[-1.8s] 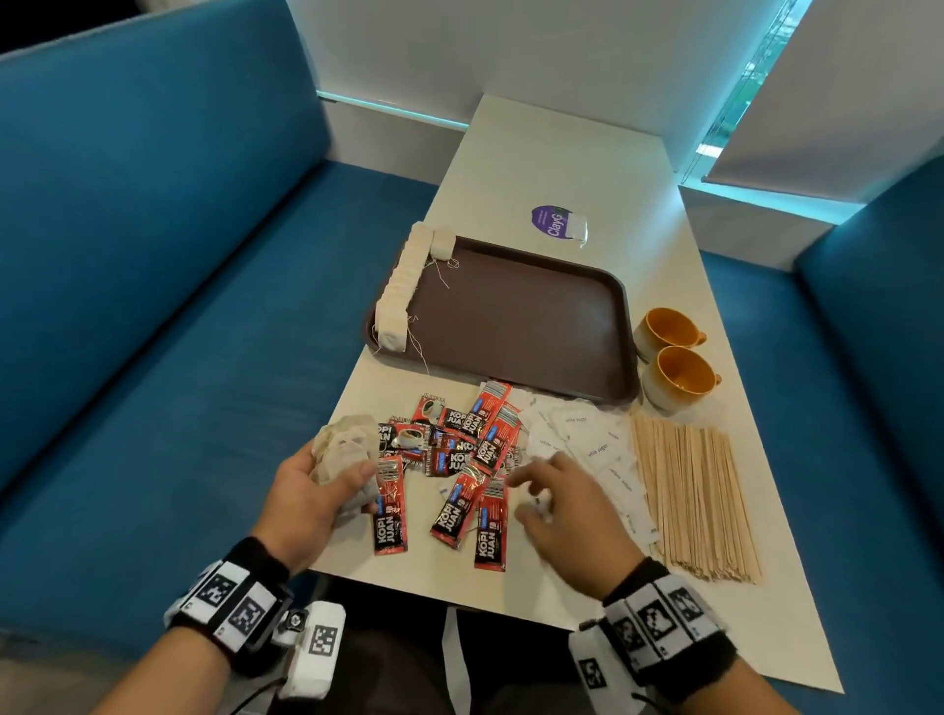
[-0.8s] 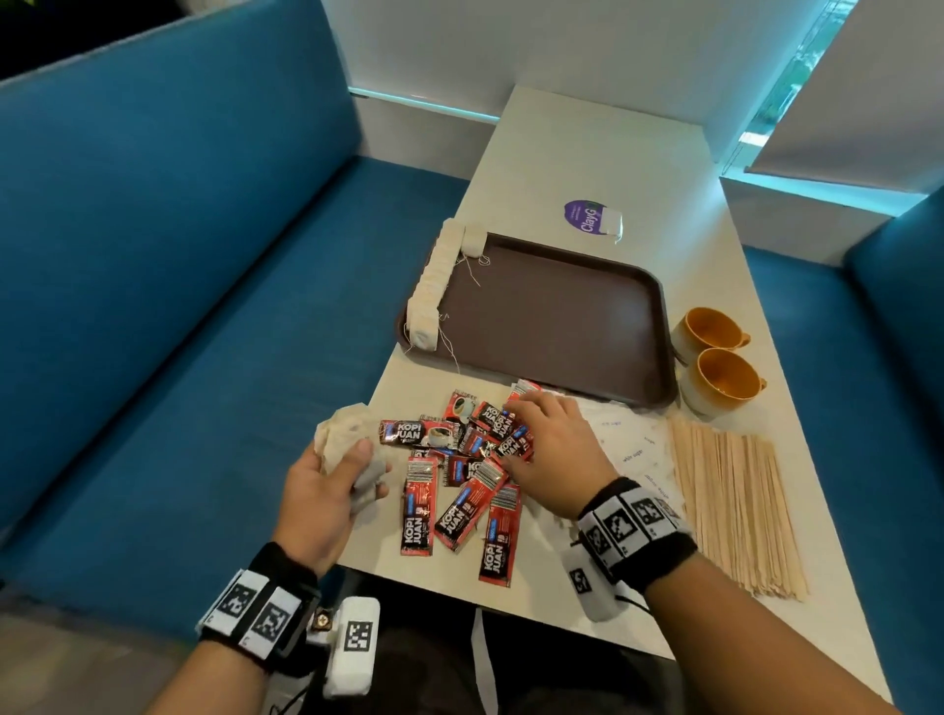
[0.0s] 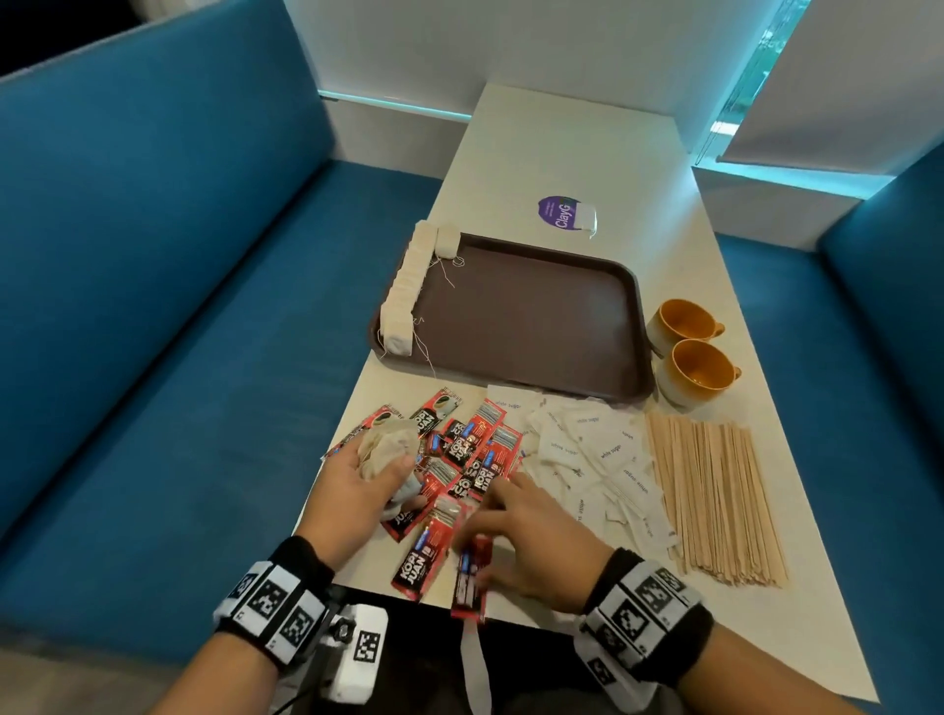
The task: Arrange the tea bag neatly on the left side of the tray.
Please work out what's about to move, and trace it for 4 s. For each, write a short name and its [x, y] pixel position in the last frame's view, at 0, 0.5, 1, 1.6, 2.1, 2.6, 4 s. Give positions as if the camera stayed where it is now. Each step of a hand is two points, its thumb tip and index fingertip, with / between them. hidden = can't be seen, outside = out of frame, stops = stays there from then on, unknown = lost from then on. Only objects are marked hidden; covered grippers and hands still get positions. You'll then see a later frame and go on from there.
bunch of tea bags: [389, 451] [349, 424] [366, 428] [385, 468] [365, 461] [349, 455] [348, 441]
white tea bag: hidden hidden hidden hidden [442, 405] [475, 256] [441, 251]
red coffee sachet: [419, 500] [419, 500] [436, 489] stops
red coffee sachet: [428, 548] [429, 542] [475, 501] [466, 502] stops
red coffee sachet: [470, 576] [514, 466] [521, 465] stops
red coffee sachet: [363, 431] [410, 450] stops
left hand: [412, 456]/[409, 433] [375, 424]/[366, 418] [396, 434]/[391, 420] [421, 482]/[415, 450] [388, 466]/[388, 450] [372, 464]/[372, 449] [381, 474]/[376, 445]
right hand: [466, 580]/[451, 540] [444, 569]/[418, 539] [474, 496]/[466, 482] [409, 479]/[414, 458] [456, 404]/[461, 404] [486, 251]/[489, 253] [453, 260]/[454, 252]

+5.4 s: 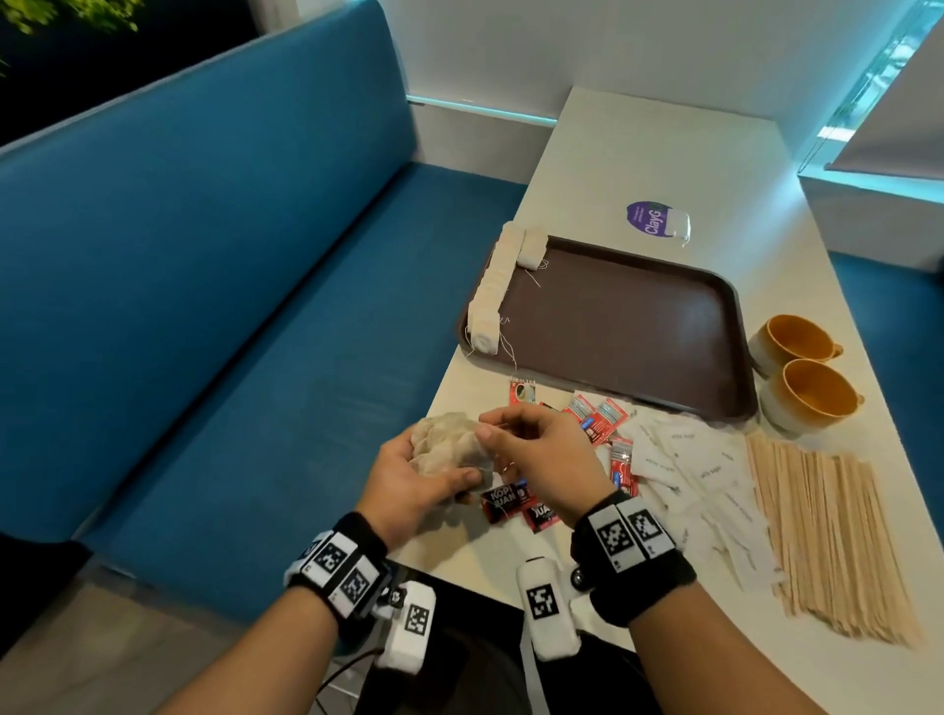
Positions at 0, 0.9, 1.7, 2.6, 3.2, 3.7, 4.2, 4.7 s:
white tea bag: hidden [513, 424] [531, 269] [527, 261] stops
white tea bag: hidden hidden hidden hidden hidden hidden [463, 449] [541, 362]
left hand: [480, 480]/[462, 438] [467, 450]/[463, 446] [465, 441]/[458, 439] [468, 438]/[458, 436] [459, 438]/[456, 439] [443, 428]/[457, 434] [444, 426]/[456, 427] [450, 445]/[453, 442]
right hand: [484, 430]/[484, 427] [524, 395]/[524, 397] [541, 258]/[542, 260] [522, 273]/[525, 261] [527, 277]/[525, 271] [445, 473]/[465, 449] [477, 440]/[486, 447] [553, 360]/[553, 350]

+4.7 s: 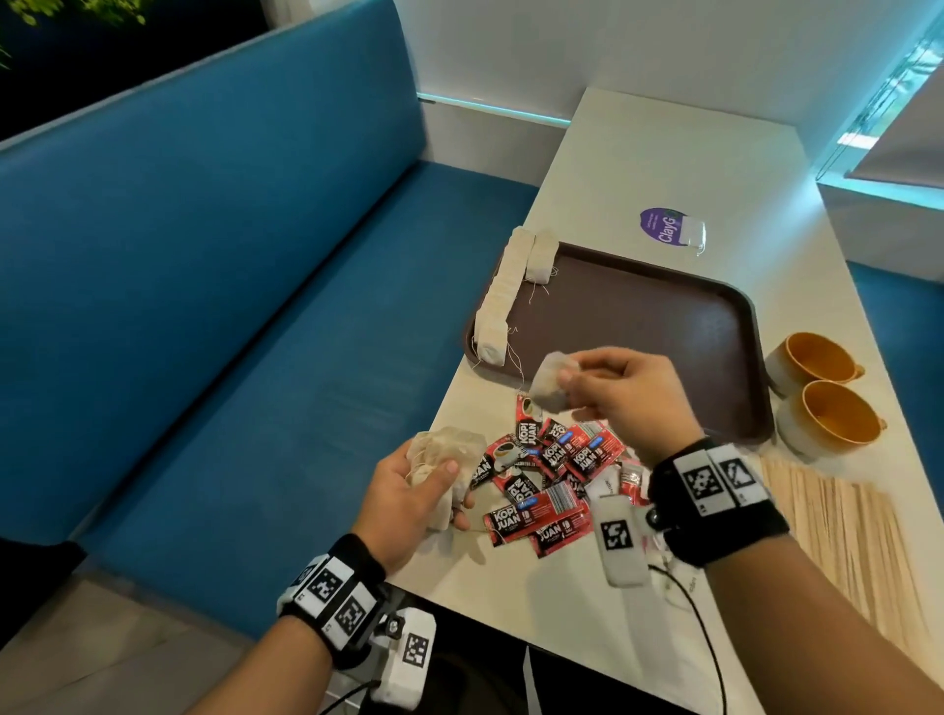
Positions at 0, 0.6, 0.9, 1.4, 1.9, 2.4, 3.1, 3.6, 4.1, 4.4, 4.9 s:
white tea bag: [550, 380] [541, 320] [534, 288] [533, 281] stops
white tea bag: hidden hidden hidden hidden hidden hidden hidden [489, 469] [500, 472] [541, 403] [541, 302]
right hand: [563, 378]/[563, 368] [547, 314]/[547, 310] [539, 276]/[541, 278] [530, 281]/[539, 271] [535, 268]/[543, 259] [529, 358]/[526, 352] [486, 457]/[490, 465] [504, 457]/[504, 465] [514, 458]/[520, 465] [556, 389]/[558, 394] [547, 288]/[552, 290]

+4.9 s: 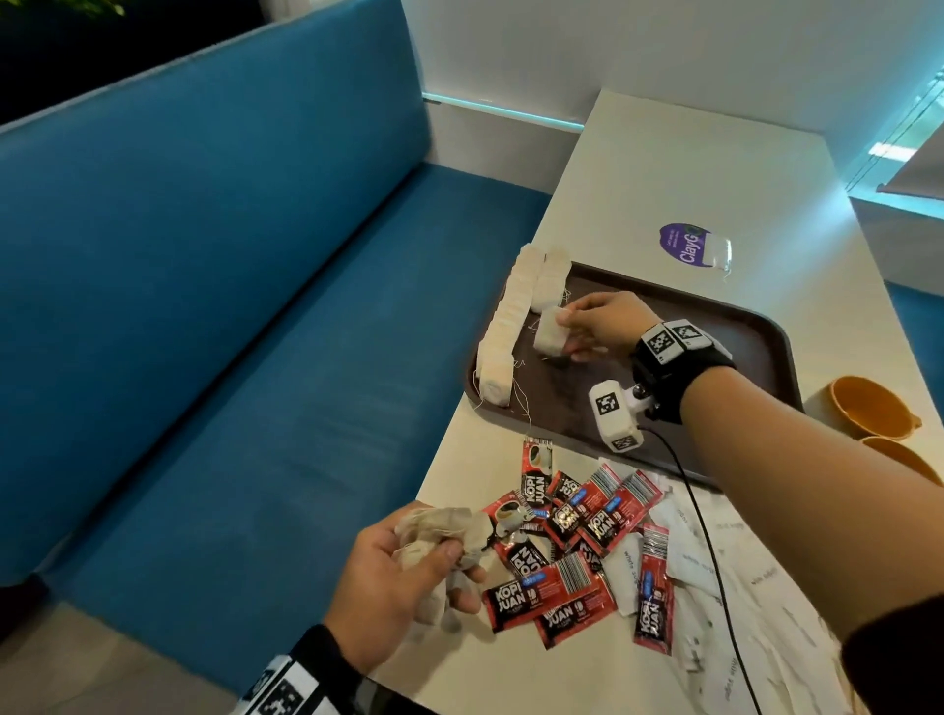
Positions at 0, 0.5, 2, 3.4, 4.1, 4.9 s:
bunch of tea bags: [440, 544] [439, 544] [443, 545] [421, 528] [426, 529] [432, 528]
white tea bag: [552, 333] [543, 310] [545, 318] [545, 318] hidden hidden
white tea bag: hidden hidden [485, 549] [569, 346] [541, 317] [540, 324]
left hand: [462, 543]/[459, 527] [458, 544]/[462, 532] [468, 559]/[461, 530] [431, 537]/[442, 494] [463, 551]/[444, 502] [411, 507]/[442, 500]
right hand: [559, 318]/[564, 319] [550, 275]/[564, 271] [502, 531]/[497, 531] [580, 338]/[584, 341] [544, 296]/[555, 291] [531, 328]/[536, 318]

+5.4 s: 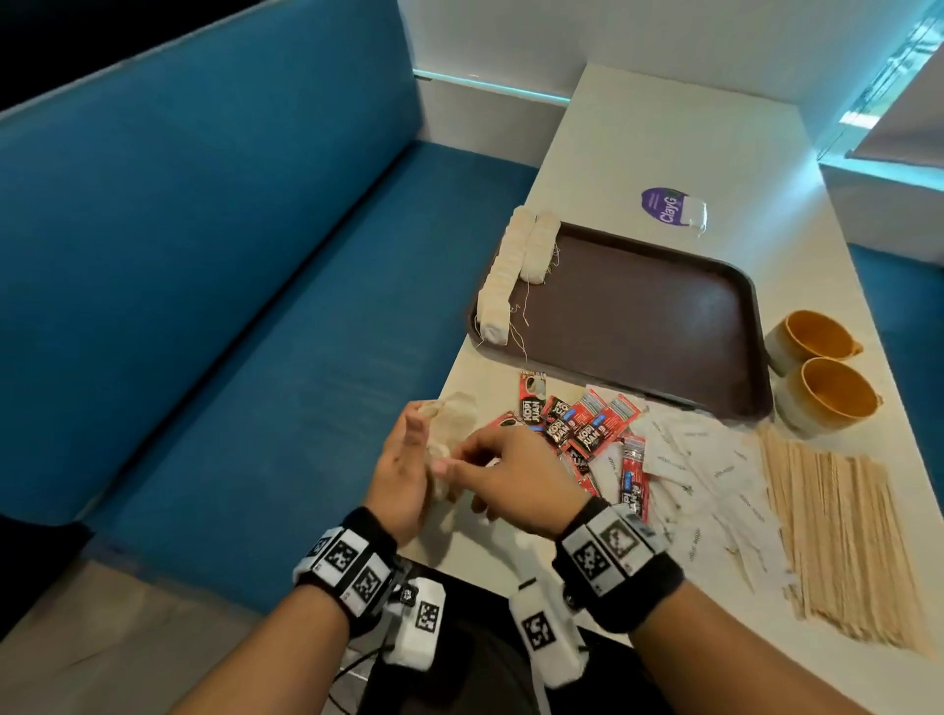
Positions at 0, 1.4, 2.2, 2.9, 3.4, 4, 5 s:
white tea bag: hidden [570, 283] [531, 281] [530, 278] [530, 277] [530, 277] hidden
white tea bag: hidden hidden [486, 459] [487, 452] [485, 450] [506, 436] [526, 289]
left hand: [414, 406]/[451, 408] [469, 453]/[469, 428] [469, 454]/[464, 445] [468, 445]/[464, 432] [465, 449]/[462, 429] [472, 432]/[461, 418] [464, 441]/[457, 424]
right hand: [435, 467]/[453, 472] [582, 280]/[584, 281] [532, 262]/[553, 249] [524, 270]/[532, 264] [523, 372]/[525, 380] [513, 416]/[515, 422] [532, 266]/[535, 272]

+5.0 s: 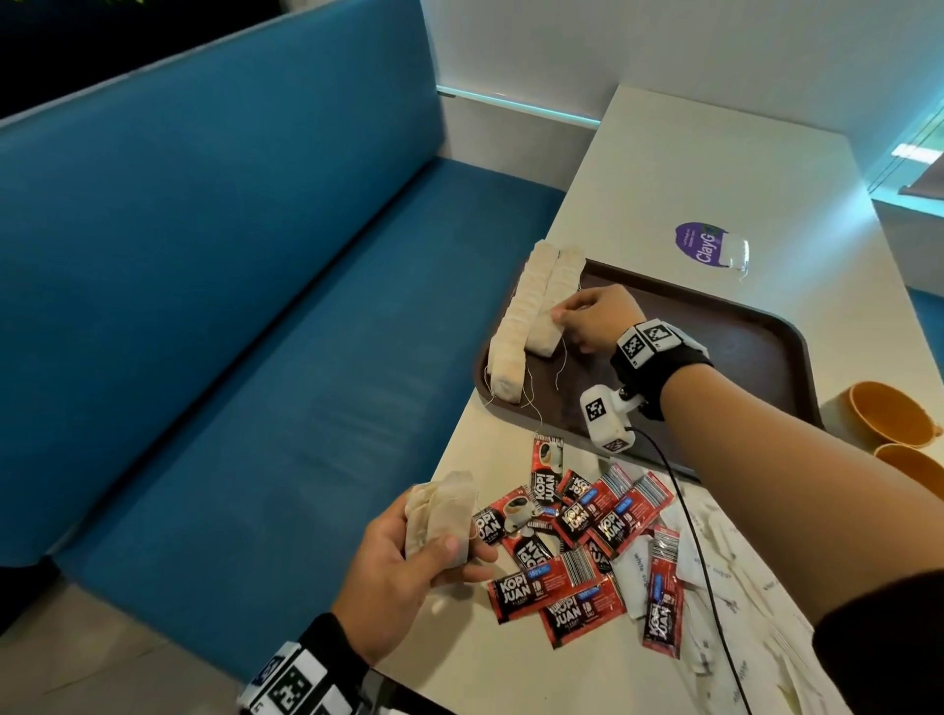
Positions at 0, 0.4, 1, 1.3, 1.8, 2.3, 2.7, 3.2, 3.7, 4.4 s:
white tea bag: hidden hidden hidden hidden [469, 518] [493, 544] [535, 441] [552, 360] [543, 339] [543, 342]
left hand: [462, 537]/[457, 503] [462, 534]/[460, 503] [455, 544]/[445, 487] [457, 544]/[454, 492] [471, 558]/[470, 512] [461, 524]/[473, 509] [470, 542]/[465, 506] [467, 542]/[466, 510] [461, 534]/[462, 508] [456, 544]/[459, 498]
right hand: [553, 312]/[555, 319] [539, 342]/[549, 328] [545, 330]/[553, 317] [549, 367]/[551, 361] [488, 535]/[495, 506] [505, 530]/[506, 524] [564, 431]/[557, 433] [558, 340]/[563, 343] [552, 314]/[562, 307] [549, 327]/[554, 324]

